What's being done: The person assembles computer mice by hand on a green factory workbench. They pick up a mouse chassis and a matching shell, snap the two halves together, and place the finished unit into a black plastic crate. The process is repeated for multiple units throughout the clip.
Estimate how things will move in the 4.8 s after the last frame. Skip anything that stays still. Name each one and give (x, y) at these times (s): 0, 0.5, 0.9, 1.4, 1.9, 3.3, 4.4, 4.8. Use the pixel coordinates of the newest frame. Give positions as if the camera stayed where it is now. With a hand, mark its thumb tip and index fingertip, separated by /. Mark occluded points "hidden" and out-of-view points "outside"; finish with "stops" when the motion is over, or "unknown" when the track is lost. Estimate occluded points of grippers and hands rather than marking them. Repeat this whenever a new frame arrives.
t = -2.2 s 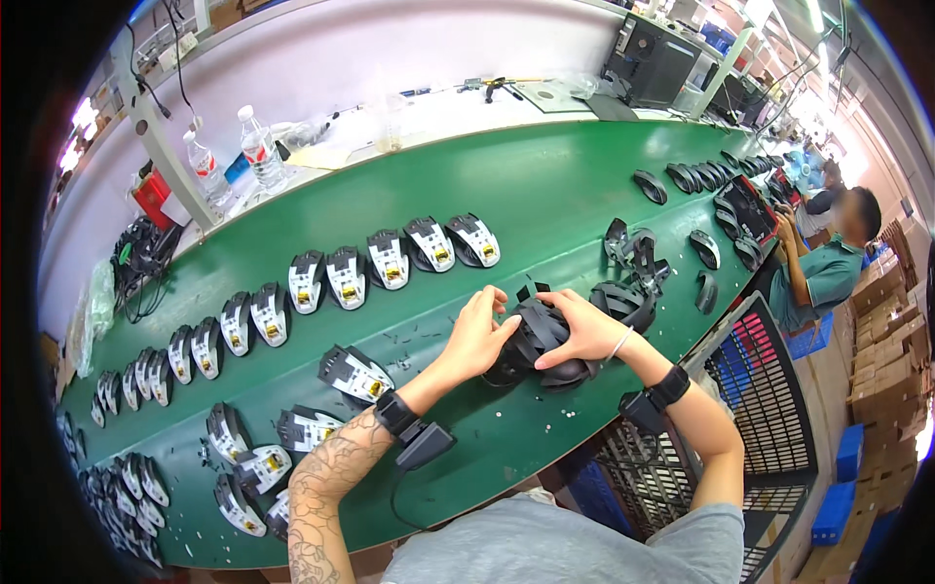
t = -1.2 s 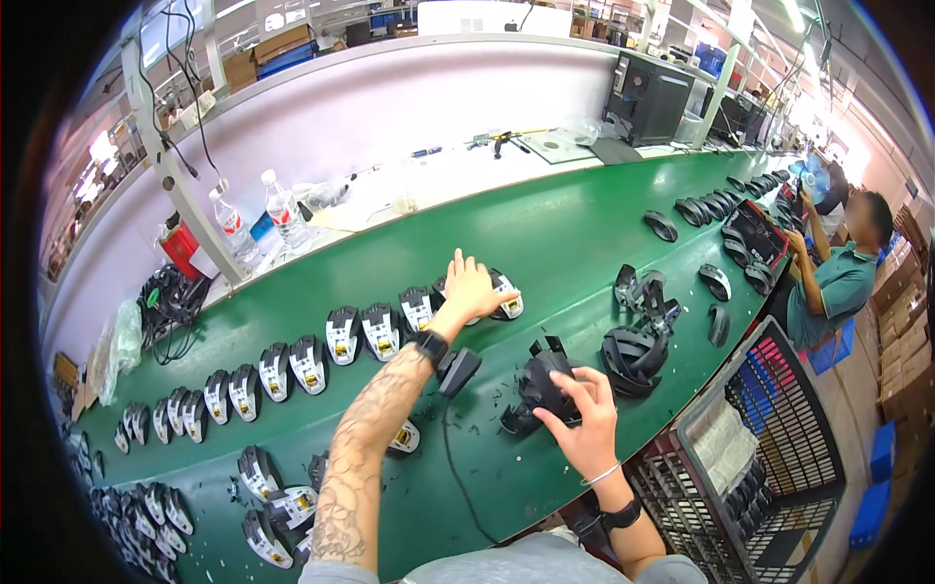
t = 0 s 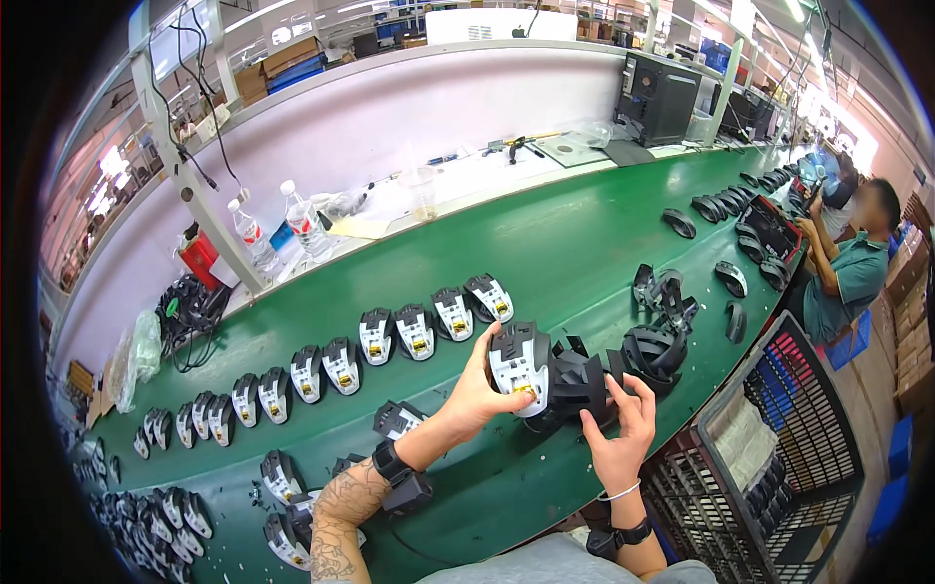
white and black mouse chassis: (520, 368) (526, 374) (521, 376) (522, 381) (520, 386) (473, 410) (489, 410) (500, 353)
black mouse top shell: (579, 385) (581, 384) (576, 383) (575, 386) (571, 391) (483, 402) (494, 401) (505, 348)
left hand: (530, 399)/(502, 326) (547, 412)/(500, 333) (542, 415)/(498, 329) (535, 424)/(492, 327) (536, 418)/(482, 333) (498, 415)/(464, 369) (465, 372)/(489, 386) (476, 320)/(499, 328)
right hand: (586, 416)/(608, 380) (585, 418)/(605, 382) (580, 420)/(601, 382) (578, 418)/(598, 382) (571, 423)/(595, 386) (494, 434)/(530, 380) (545, 394)/(528, 399) (480, 480)/(489, 453)

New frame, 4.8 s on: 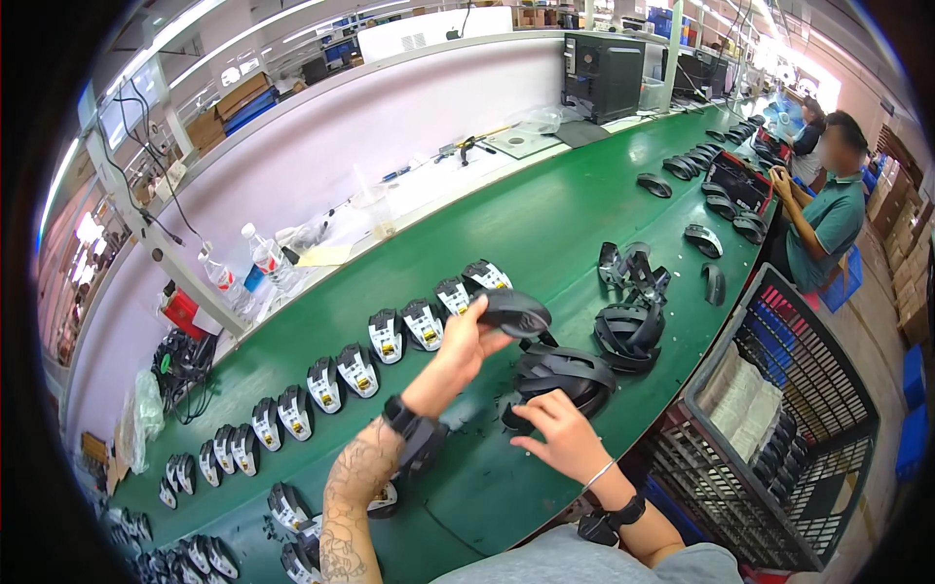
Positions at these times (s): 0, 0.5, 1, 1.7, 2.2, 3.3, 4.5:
white and black mouse chassis: (513, 314) (522, 265) stops
white and black mouse chassis: (486, 277) (486, 277) (486, 277) (486, 277) (486, 277) (495, 362) (487, 378)
black mouse top shell: (516, 310) (523, 262) stops
black mouse top shell: hidden hidden (561, 388) (530, 392) (554, 384) (554, 384) (492, 373)
left hand: (481, 296)/(502, 301) (509, 250)/(491, 255) (507, 295)/(497, 269) (508, 397)/(515, 393) (504, 289)/(470, 268) (501, 396)/(471, 318) (498, 388)/(459, 344)
right hand: (518, 443)/(521, 412) (528, 425)/(520, 413) (571, 400)/(569, 359) (529, 425)/(540, 365) (551, 410)/(563, 370) (556, 411)/(588, 364) (536, 388)/(527, 390)

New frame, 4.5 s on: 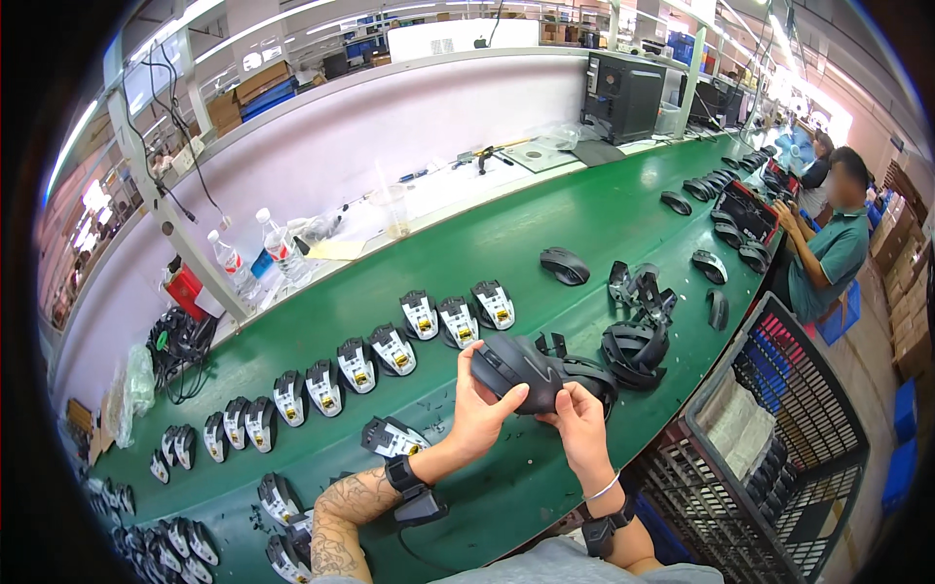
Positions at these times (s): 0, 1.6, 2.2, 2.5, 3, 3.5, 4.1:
white and black mouse chassis: (514, 377) (548, 280) (543, 286) (550, 285) stops
white and black mouse chassis: (492, 305) (492, 305) (492, 305) (492, 305) (492, 305) (514, 293) (516, 356)
black mouse top shell: (522, 371) (551, 277) stops
black mouse top shell: hidden hidden hidden (565, 367) (572, 370) (612, 359) (560, 374)
left hand: (526, 386)/(489, 341) (540, 289)/(542, 304) (543, 314)/(530, 318) (544, 336)/(537, 337) (556, 344)/(562, 347) (528, 298)/(486, 266) (511, 333)/(521, 327)
right hand: (561, 390)/(550, 392) (621, 370)/(618, 363) (573, 383)/(569, 351) (584, 384)/(575, 347) (565, 388)/(580, 342) (603, 379)/(615, 355) (546, 405)/(582, 365)

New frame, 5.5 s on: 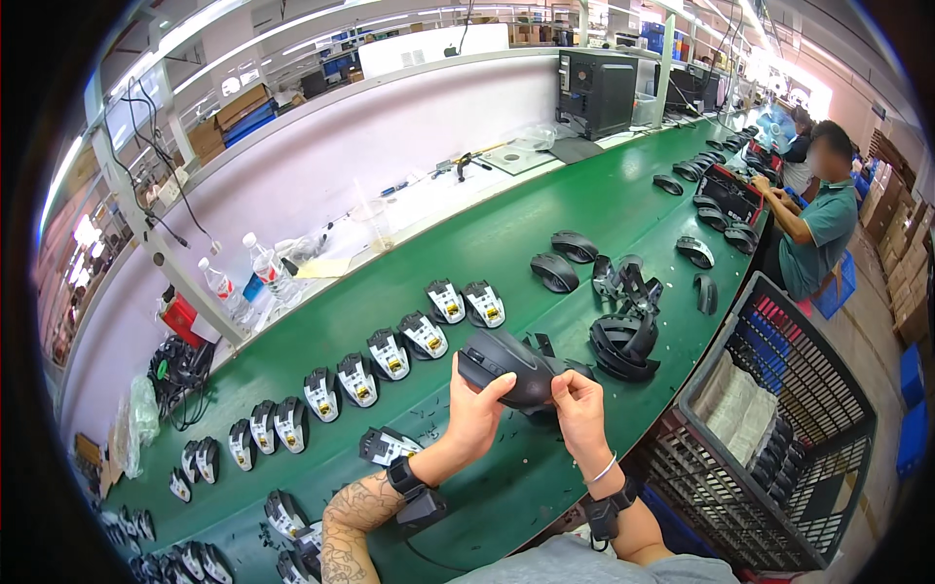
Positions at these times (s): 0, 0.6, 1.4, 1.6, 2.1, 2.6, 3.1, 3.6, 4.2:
white and black mouse chassis: (505, 372) (510, 375) (499, 371) (501, 373) (502, 378) (510, 379) (532, 265) (540, 262) (554, 257)
black mouse top shell: (511, 366) (511, 369) (500, 365) (501, 367) (503, 371) (510, 371) (532, 261) (539, 259) (554, 255)
left hand: (513, 378)/(488, 344) (527, 394)/(486, 341) (487, 360)/(478, 346) (492, 361)/(481, 349) (454, 347)/(486, 350) (477, 351)/(486, 397) (468, 319)/(452, 298) (479, 310)/(465, 285) (488, 343)/(478, 307)
right hand: (554, 379)/(547, 390) (548, 376)/(550, 373) (526, 405)/(533, 389) (529, 405)/(534, 391) (532, 406)/(535, 383) (537, 389)/(547, 340) (535, 274)/(566, 243) (516, 283)/(512, 251) (555, 383)/(528, 337)

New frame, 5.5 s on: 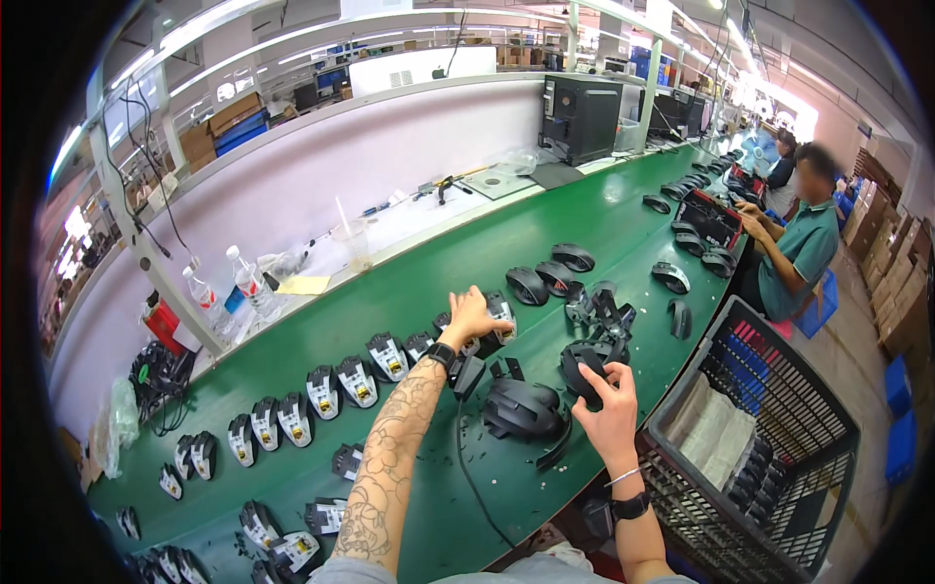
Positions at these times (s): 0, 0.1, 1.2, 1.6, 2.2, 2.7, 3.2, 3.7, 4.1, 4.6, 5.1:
white and black mouse chassis: (498, 317) (491, 314) (476, 390) (479, 404) (465, 398) (469, 402) (471, 403) (470, 403) (465, 401) (476, 405) (493, 404)
black mouse top shell: (584, 371) (579, 371) (501, 397) (492, 400) (473, 393) (476, 397) (478, 398) (476, 399) (472, 396) (481, 400) (498, 396)
left hand: (511, 327)/(481, 292) (505, 324)/(479, 285) (471, 414)/(455, 365) (493, 417)/(458, 383) (473, 407)/(441, 368) (484, 418)/(441, 368) (486, 421)/(446, 368) (488, 427)/(449, 366) (483, 419)/(444, 367) (433, 371)/(444, 384) (455, 385)/(484, 411)
right hand: (585, 402)/(584, 368) (581, 400)/(581, 368) (495, 435)/(522, 386) (490, 434)/(505, 386) (520, 401)/(513, 423) (508, 401)/(504, 401) (511, 407)/(511, 405) (508, 409)/(502, 401) (501, 414)/(499, 399) (484, 437)/(510, 363) (502, 432)/(540, 351)

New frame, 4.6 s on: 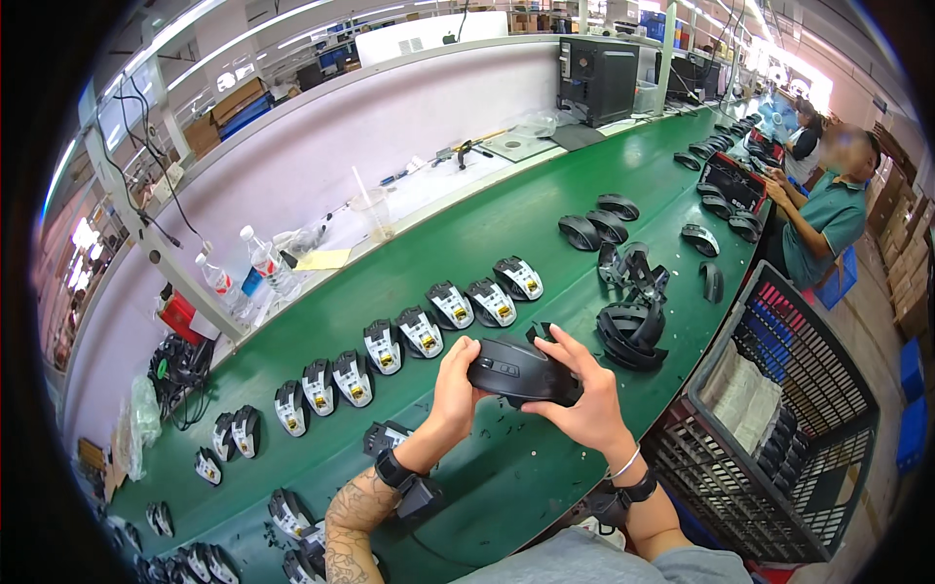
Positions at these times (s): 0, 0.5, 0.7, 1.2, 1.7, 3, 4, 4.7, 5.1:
white and black mouse chassis: (522, 374) (540, 372) (539, 374) (531, 369) (527, 372) (581, 236) stops
white and black mouse chassis: (517, 277) (517, 277) (517, 277) (517, 277) (517, 277) (499, 302) (521, 291) stops
black mouse top shell: (524, 368) (543, 363) (543, 365) (534, 361) (530, 363) (581, 234) stops
black mouse top shell: hidden hidden hidden hidden hidden hidden (558, 372) (610, 355) (616, 344)
left hand: (472, 339)/(483, 352) (498, 353)/(527, 379) (502, 358)/(525, 384) (500, 362)/(523, 379) (496, 353)/(519, 386) (470, 336)/(466, 298) (539, 365)/(536, 377) (536, 288)/(496, 264) (536, 299)/(496, 261)
right hand: (528, 408)/(555, 327) (549, 402)/(586, 314) (552, 396)/(582, 318) (566, 378)/(557, 348) (539, 375)/(535, 340) (514, 326)/(494, 283) (568, 402)/(568, 358) (597, 375)/(607, 336) (602, 368)/(613, 338)

